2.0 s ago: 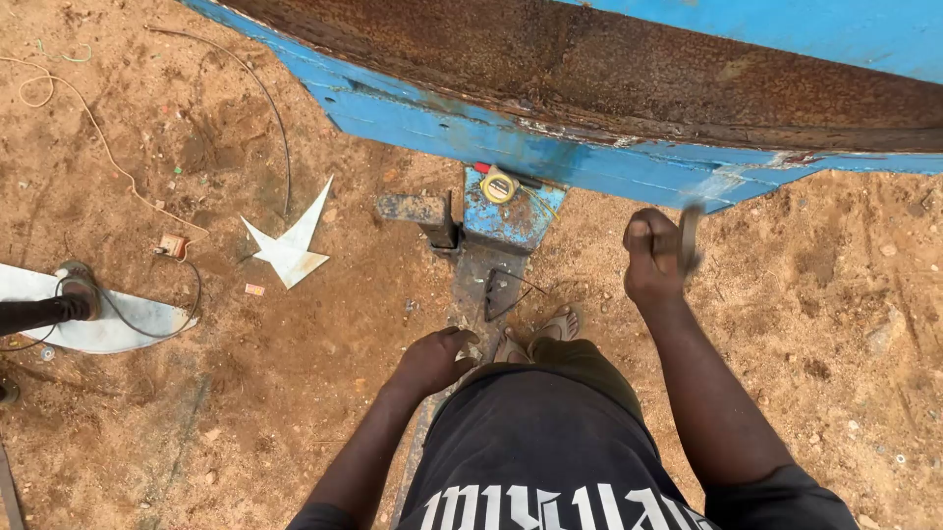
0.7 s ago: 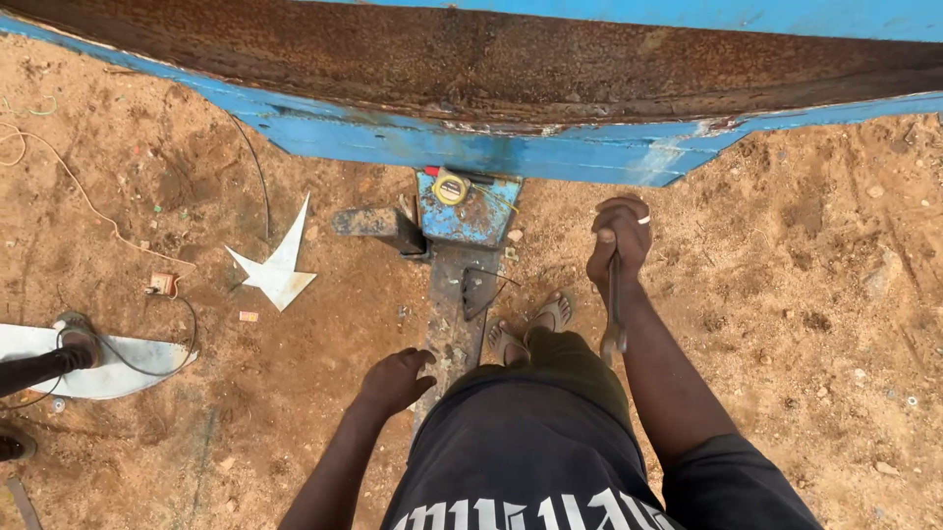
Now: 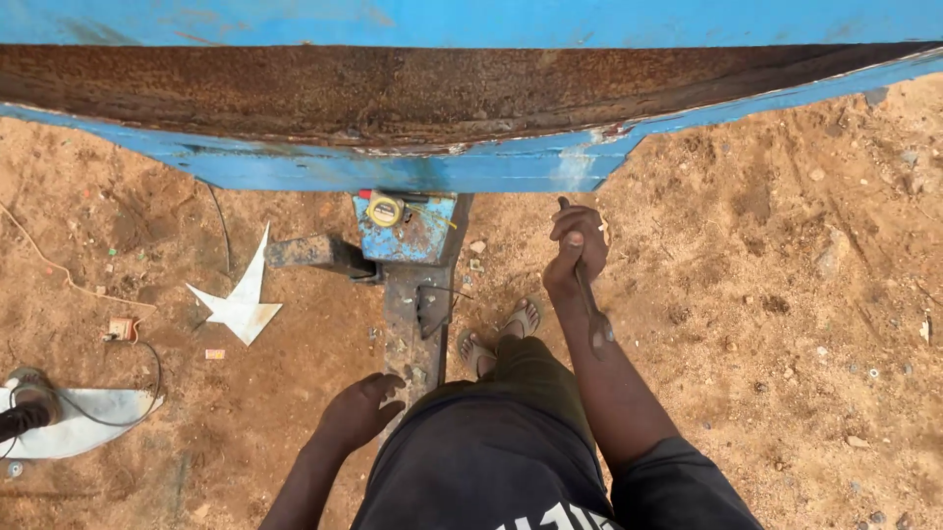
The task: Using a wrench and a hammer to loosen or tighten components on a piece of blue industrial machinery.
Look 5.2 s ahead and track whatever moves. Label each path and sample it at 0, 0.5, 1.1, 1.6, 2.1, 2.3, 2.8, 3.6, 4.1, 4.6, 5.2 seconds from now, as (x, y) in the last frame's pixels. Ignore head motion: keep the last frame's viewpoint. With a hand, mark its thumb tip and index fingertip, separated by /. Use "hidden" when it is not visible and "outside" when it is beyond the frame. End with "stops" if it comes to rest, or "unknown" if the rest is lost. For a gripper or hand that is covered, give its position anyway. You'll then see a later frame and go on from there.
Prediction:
large open-ended steel wrench: (586, 291) (724, 310) (600, 210) (590, 260) (608, 276) (613, 390) (701, 213) (724, 278) (711, 256) (711, 218) (743, 273)
left hand: (400, 407)/(400, 384) (455, 305)/(464, 278) (606, 162)/(608, 153) (563, 191)/(567, 186) (562, 202)/(566, 180) (564, 197)/(566, 177) (726, 178)/(731, 135) (724, 162)/(727, 141) (707, 161)/(701, 141) (708, 172)/(702, 152) (703, 172)/(692, 154)
right hand: (576, 225)/(555, 234) (683, 262)/(648, 286) (574, 205)/(565, 235) (597, 259)/(574, 271) (580, 275)/(579, 279) (586, 327)/(574, 332) (686, 223)/(664, 252) (696, 213)/(672, 242) (702, 195)/(677, 225) (681, 204)/(666, 234) (743, 192)/(709, 225)

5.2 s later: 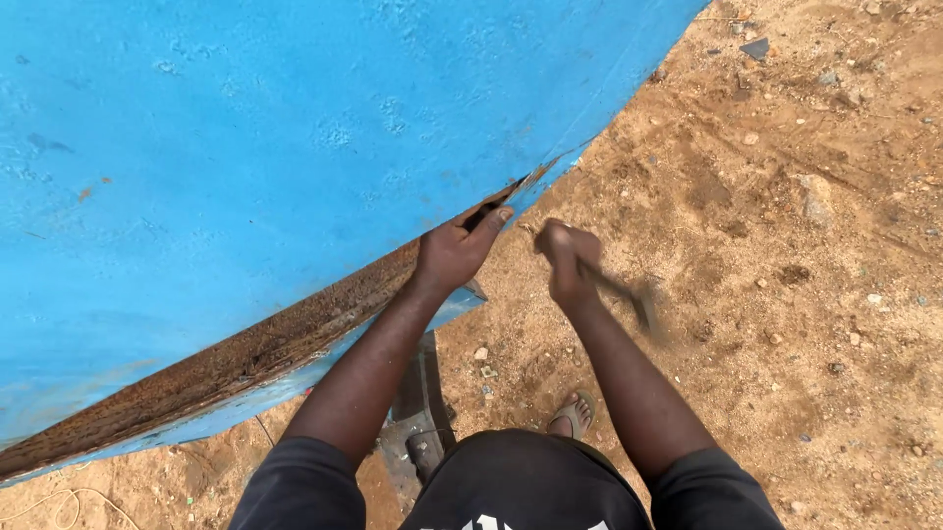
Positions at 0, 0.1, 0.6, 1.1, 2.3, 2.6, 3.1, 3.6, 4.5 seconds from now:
large open-ended steel wrench: (601, 280) (580, 194) (608, 309) (533, 259) (465, 305) (469, 351) (394, 295) (397, 293) (413, 316)
left hand: (506, 214)/(502, 198) (502, 208)/(493, 198) (505, 194)/(509, 182) (510, 187)/(520, 180) (436, 446)/(436, 428) (460, 462)/(458, 444) (458, 480)/(459, 463) (451, 471)/(449, 455) (449, 467)/(448, 452)
right hand: (554, 211)/(549, 250) (544, 215)/(548, 247) (541, 253)/(550, 286) (513, 260)/(518, 287) (467, 328)/(481, 346) (439, 326)/(459, 329) (409, 312)/(428, 308) (410, 306)/(428, 300) (406, 304)/(419, 297)

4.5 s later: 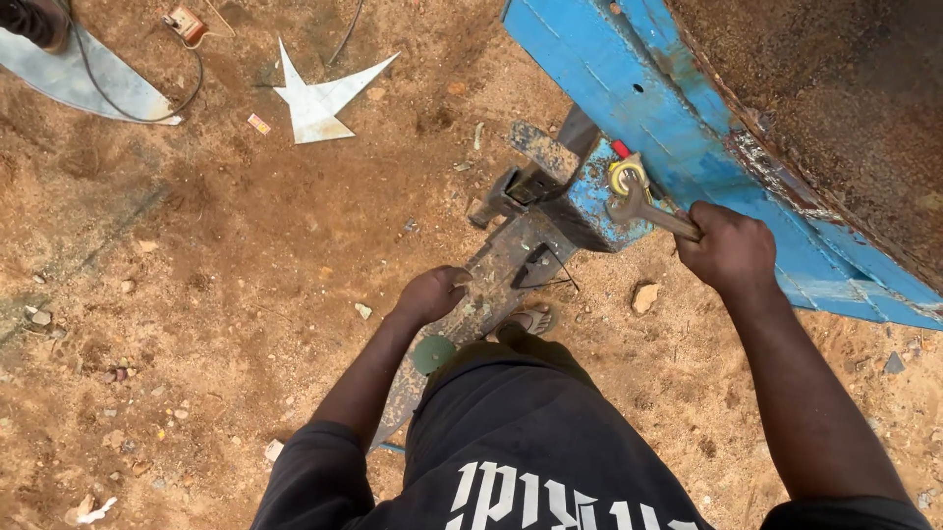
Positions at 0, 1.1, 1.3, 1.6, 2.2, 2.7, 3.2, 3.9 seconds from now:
large open-ended steel wrench: (667, 221) (725, 201) (715, 252) (725, 234) (671, 218) (659, 134) (733, 99) (657, 247)
right hand: (693, 216)/(699, 225) (729, 235)/(735, 242) (735, 234)/(742, 243) (739, 235)/(747, 246) (703, 204)/(714, 204) (684, 157)/(696, 151) (719, 135)/(754, 147) (653, 272)/(681, 288)

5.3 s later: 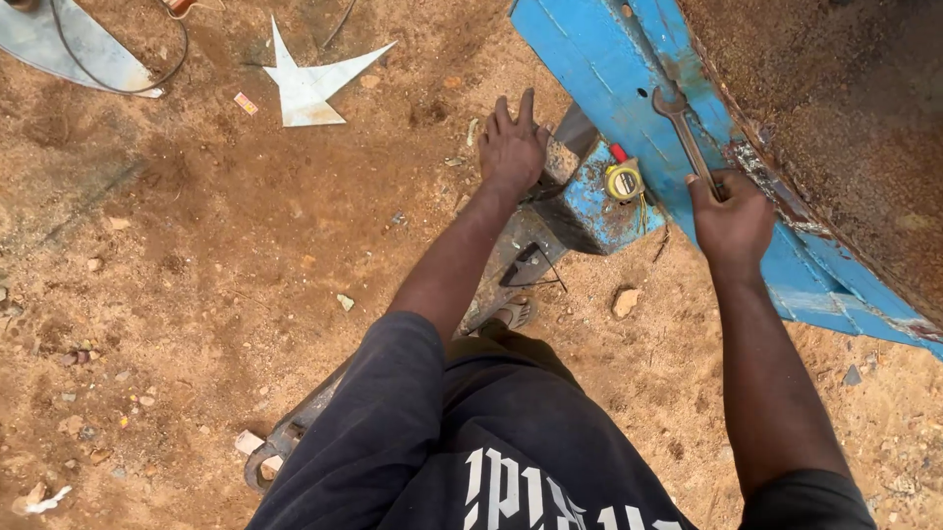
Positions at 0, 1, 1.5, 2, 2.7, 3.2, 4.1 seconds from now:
large open-ended steel wrench: (691, 150) (668, 191) (710, 157) (706, 110) (740, 91) (689, 122) (626, 85)
left hand: (548, 132)/(528, 93) (521, 169)/(497, 128) (626, 247)/(634, 239) (596, 254)/(601, 247) (634, 219)/(642, 221) (702, 154)/(731, 144) (620, 101)/(627, 100)
right hand: (681, 188)/(692, 194) (697, 198)/(721, 194) (712, 186)/(739, 202) (682, 180)/(705, 176) (704, 140)/(712, 148) (698, 170)/(705, 153) (830, 179)/(863, 160)

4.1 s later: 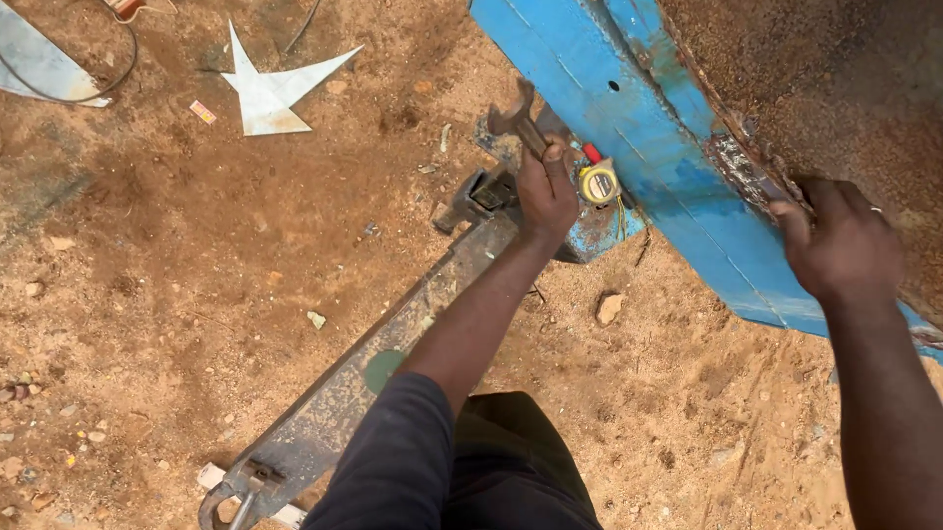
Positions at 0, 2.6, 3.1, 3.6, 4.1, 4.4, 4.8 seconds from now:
large open-ended steel wrench: (536, 144) (353, 414) (569, 290) stops
small sledgehammer with metal handle: (250, 496) (250, 496) (250, 496) (222, 439) (342, 521) outside outside
blue steel chisel: hidden (265, 505) (265, 505) (265, 505) (265, 505) (155, 484) outside
left hand: (556, 142)/(565, 138) (422, 330)/(416, 326) (417, 372)/(408, 361) (223, 471)/(195, 469) outside outside outside

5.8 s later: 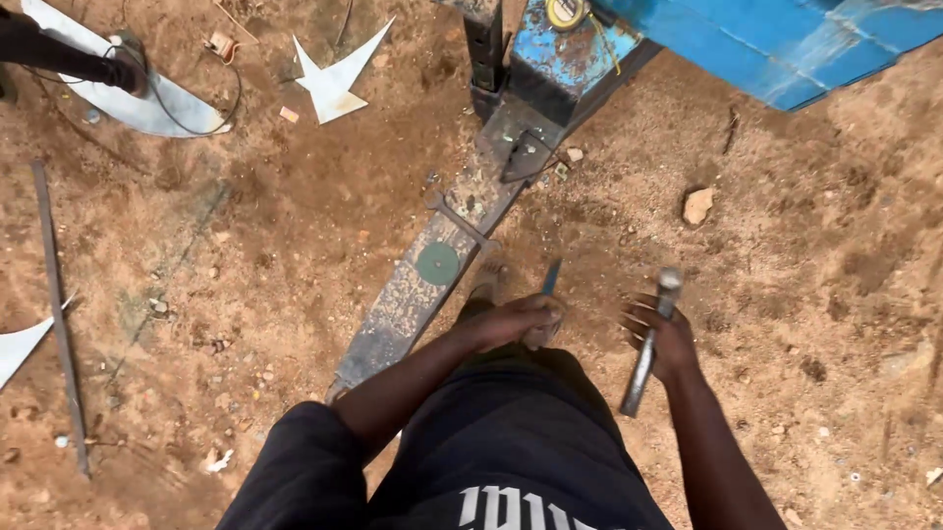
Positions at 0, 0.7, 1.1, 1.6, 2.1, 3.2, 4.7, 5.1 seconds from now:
small sledgehammer with metal handle: (653, 336) (583, 331) (668, 316) (772, 275) (807, 278) (849, 233) (790, 194) (794, 187)
blue steel chisel: (547, 291) (742, 182) outside outside outside outside outside outside
left hand: (552, 324)/(564, 315) (611, 283)/(611, 274) (731, 180)/(721, 168) (781, 137)/(773, 134) (769, 135)/(775, 132) (788, 146)/(780, 138) (749, 130)/(745, 132) (752, 132)/(739, 127)
right hand: (642, 313)/(638, 300) (559, 323)/(556, 318) (620, 313)/(624, 296) (684, 304)/(687, 293) (714, 338)/(700, 316) (733, 297)/(767, 296) (692, 237)/(683, 235) (685, 231)/(682, 224)

